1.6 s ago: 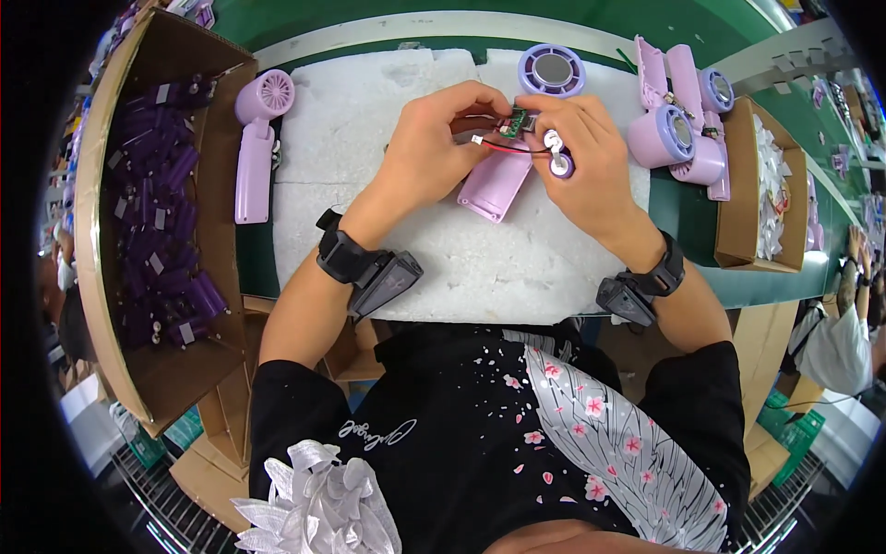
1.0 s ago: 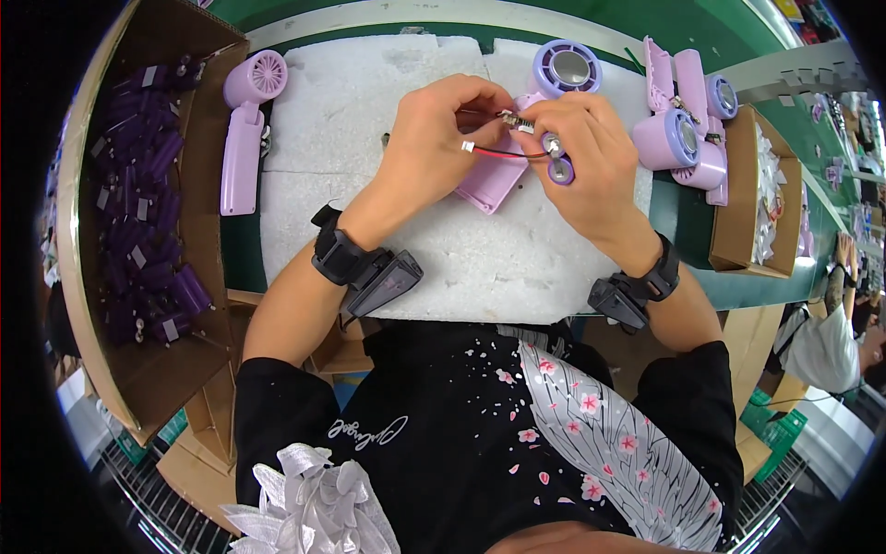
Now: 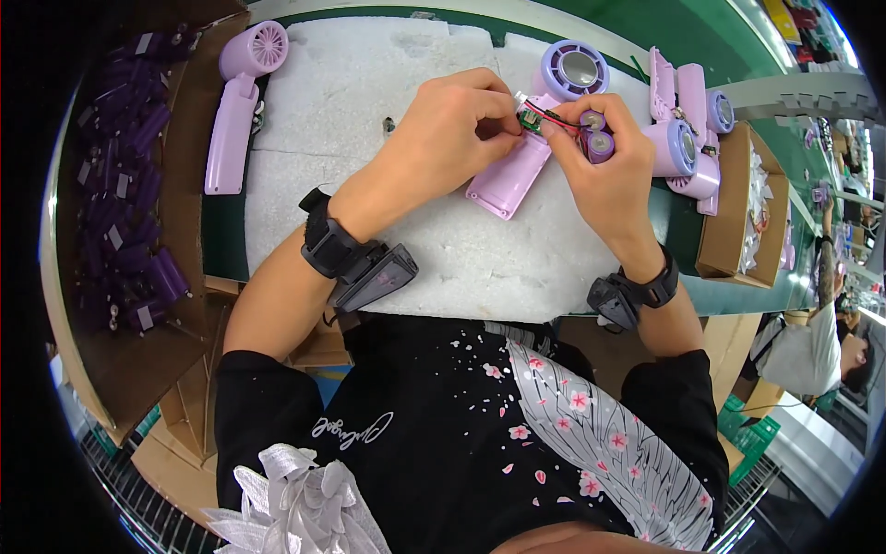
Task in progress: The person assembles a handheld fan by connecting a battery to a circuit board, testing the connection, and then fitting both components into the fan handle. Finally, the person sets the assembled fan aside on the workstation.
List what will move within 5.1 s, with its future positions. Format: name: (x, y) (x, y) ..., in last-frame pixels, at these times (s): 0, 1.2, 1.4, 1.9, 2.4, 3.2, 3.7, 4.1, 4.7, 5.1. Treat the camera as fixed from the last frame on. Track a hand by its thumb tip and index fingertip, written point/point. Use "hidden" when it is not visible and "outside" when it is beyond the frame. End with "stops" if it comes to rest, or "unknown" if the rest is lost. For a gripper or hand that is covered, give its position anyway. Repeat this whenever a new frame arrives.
pink fan body with open handle: (530, 141) (532, 150) (534, 152) (535, 153) (535, 147) (507, 136) (477, 131) (465, 113) (451, 110) (496, 130)
purple battery pack: (597, 138) (589, 155) (597, 153) (600, 141) (610, 137) (571, 169) (516, 135) hidden hidden hidden
small green circuit board: (530, 120) (530, 134) (535, 133) (531, 133) (542, 142) (517, 133) (481, 125) (465, 118) (443, 109) (489, 133)
left hand: (511, 137)/(505, 128) (509, 154)/(535, 118) (512, 151)/(534, 119) (515, 143)/(537, 120) (514, 137)/(545, 123) (506, 133)/(513, 117) (470, 118)/(477, 116) (447, 107)/(467, 99) (438, 99)/(455, 95) (473, 122)/(496, 111)
right hand: (549, 127)/(570, 114) (545, 142)/(563, 126) (550, 144)/(570, 126) (544, 139)/(569, 120) (560, 136)/(577, 118) (528, 152)/(534, 147) (494, 151)/(502, 145) (470, 129)/(484, 128) (470, 126)/(472, 112) (510, 147)/(508, 132)

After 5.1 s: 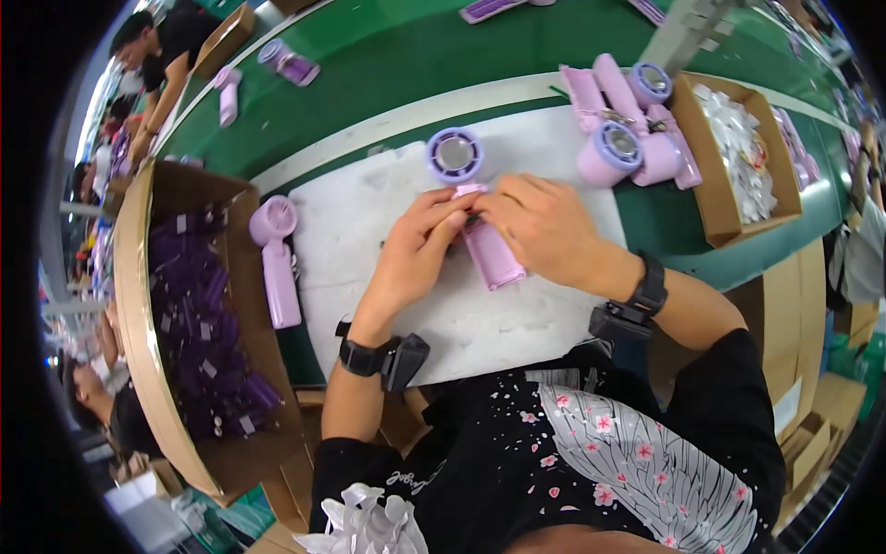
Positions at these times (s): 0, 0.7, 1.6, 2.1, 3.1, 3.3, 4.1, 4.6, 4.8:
purple battery pack: hidden (525, 223) (528, 234) (527, 241) hidden hidden hidden hidden hidden
small green circuit board: (472, 217) (479, 213) (488, 206) stops
left hand: (456, 215)/(474, 196) (468, 211)/(485, 192) (475, 227)/(489, 189) (474, 227)/(489, 189) (477, 227)/(491, 187) (479, 228)/(492, 187) (482, 223)/(492, 185) stops
right hand: (492, 223)/(483, 211) (494, 214)/(503, 208) (501, 226)/(517, 224) (501, 232)/(511, 227) (503, 231)/(511, 229) (505, 230)/(512, 228) (501, 230)/(513, 226) (501, 226)/(514, 222) (500, 225)/(509, 221)

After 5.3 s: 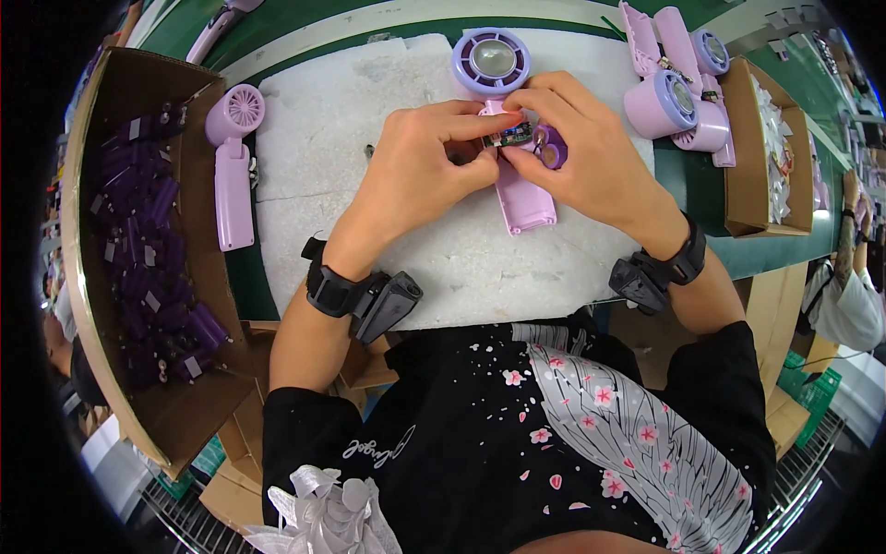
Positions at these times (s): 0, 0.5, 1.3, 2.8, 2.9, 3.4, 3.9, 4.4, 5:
pink fan body with open handle: (511, 138) (510, 136) (477, 117) (497, 107) (496, 106) (480, 103) (487, 104) stops
purple battery pack: (550, 147) (555, 134) (543, 125) (547, 121) (546, 121) (545, 118) (561, 157) (564, 143) (530, 155)
small green circuit board: (509, 136) (514, 132) (478, 109) (493, 106) (494, 105) (479, 98) (485, 100) (489, 101) (498, 104)
white adhesive backing paper: hidden hidden (558, 127) hidden hidden outside outside hidden hidden
left hand: (486, 154)/(512, 117) (485, 152)/(513, 117) (461, 131)/(480, 92) (477, 125)/(501, 92) (477, 124)/(501, 90) (469, 119)/(487, 83) (472, 119)/(492, 83) (486, 115)/(494, 78) (485, 107)/(497, 77)
right hand: (517, 149)/(514, 108) (519, 149)/(514, 100) (564, 123)/(565, 107) (578, 132)/(578, 117) (577, 130)/(577, 114) (641, 1)/outside (547, 161)/(523, 96) (597, 208)/(516, 100) (552, 207)/(513, 120)

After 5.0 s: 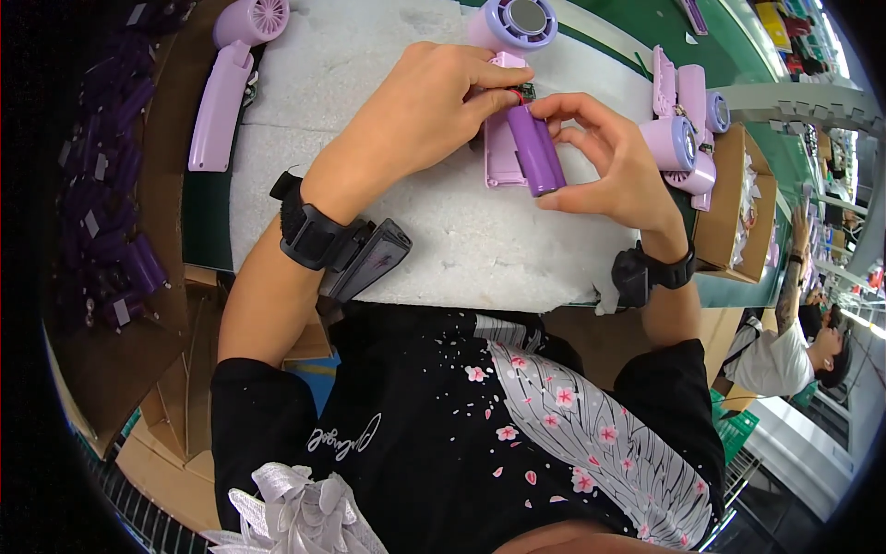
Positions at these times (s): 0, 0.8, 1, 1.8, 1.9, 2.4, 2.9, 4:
pink fan body with open handle: (507, 94) (512, 94) (511, 95) (516, 103) (517, 104) (498, 95) outside outside
purple battery pack: (536, 150) (516, 142) (515, 143) (510, 163) (510, 164) (500, 152) outside outside
small green circuit board: (521, 93) (525, 91) (524, 92) (513, 101) (513, 105) (488, 95) hidden hidden
left hand: (508, 91)/(528, 68) (500, 90)/(531, 71) (504, 95)/(533, 68) (498, 142)/(523, 86) (498, 143)/(521, 89) (486, 134)/(510, 87) (389, 19)/outside (402, 42)/(405, 26)
right hand: (546, 204)/(530, 112) (522, 183)/(526, 125) (523, 182)/(532, 138) (520, 128)/(522, 109) (523, 142)/(525, 116) (496, 177)/(496, 106) outside (743, 225)/(746, 228)

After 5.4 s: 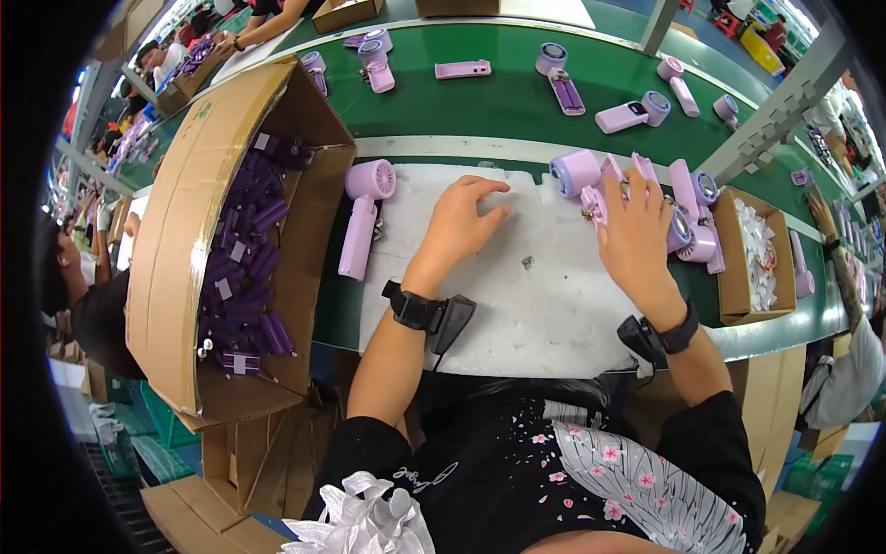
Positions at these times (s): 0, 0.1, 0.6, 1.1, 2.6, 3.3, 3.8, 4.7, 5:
pink fan body with open handle: (591, 198) (592, 200) (524, 235) (538, 200) (532, 241) (543, 242) (533, 241) (550, 256) (548, 256)
pink fan body with open handle: (375, 65) (375, 65) (375, 65) (380, 60) (617, 194) stops
pink fan body with open handle: (615, 177) (616, 179) (646, 222) stops
purple battery pack: hidden hidden hidden hidden hidden (401, 218) (555, 253) (560, 280) (559, 283)
small green circuit board: hidden hidden (514, 247) hidden (509, 236) (509, 236) (503, 235) (527, 269) (529, 272)
left hand: (504, 210)/(503, 190) (501, 212)/(500, 190) (443, 155)/(438, 139) (390, 94)/(370, 72) (272, 245)/(267, 231) (414, 240)/(395, 185) (519, 260)/(518, 236) (522, 284)/(530, 261) (511, 282)/(530, 263)
right hand: (611, 206)/(621, 174) (613, 225)/(614, 193) (552, 255)/(537, 217) (538, 252)/(536, 218) (550, 268)/(541, 241) (554, 270)/(560, 233) (542, 267)/(556, 235) (551, 279)/(550, 263) (549, 281)/(548, 266)

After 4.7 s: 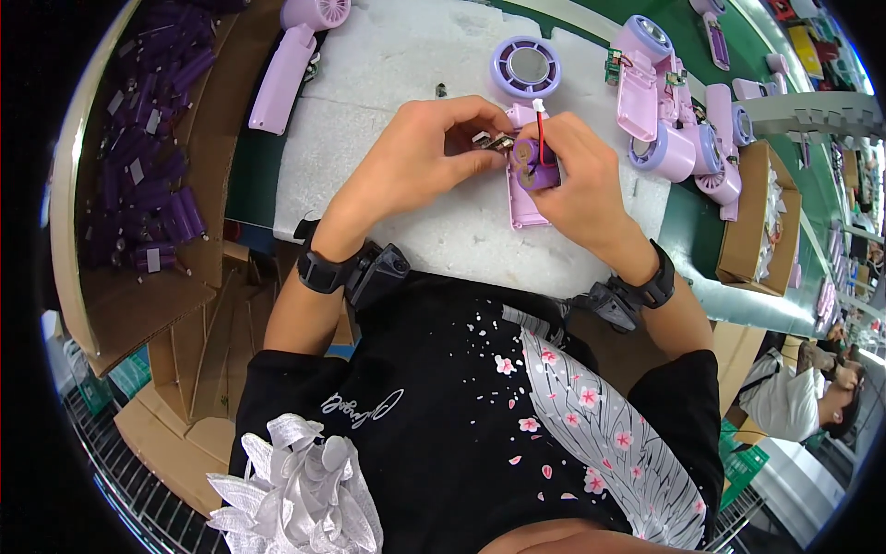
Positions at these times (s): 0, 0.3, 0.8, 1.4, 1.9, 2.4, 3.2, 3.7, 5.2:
pink fan body with open handle: (526, 132) (524, 131) (505, 134) (507, 155) (507, 155) (507, 155) (515, 157) (519, 156) (522, 156)
purple battery pack: (534, 163) (532, 167) (545, 169) (551, 184) (555, 184) (554, 190) (558, 184) (559, 177) (574, 167)
small green circuit board: (494, 141) (496, 145) (463, 132) (469, 150) (468, 150) (472, 142) (502, 150) (508, 148) (521, 148)
left hand: (484, 159)/(500, 133) (471, 154)/(499, 135) (470, 157)/(477, 130) (474, 182)/(477, 161) (468, 178)/(478, 146) (472, 171)/(474, 131) (474, 175)/(500, 137) (476, 170)/(499, 134) (503, 174)/(512, 133)
right hand: (522, 160)/(525, 140) (519, 162)/(522, 143) (503, 162)/(523, 148) (510, 174)/(514, 165) (512, 181)/(512, 170) (513, 185)/(513, 171) (515, 168)/(516, 146) (516, 167)/(522, 131) (535, 156)/(540, 131)

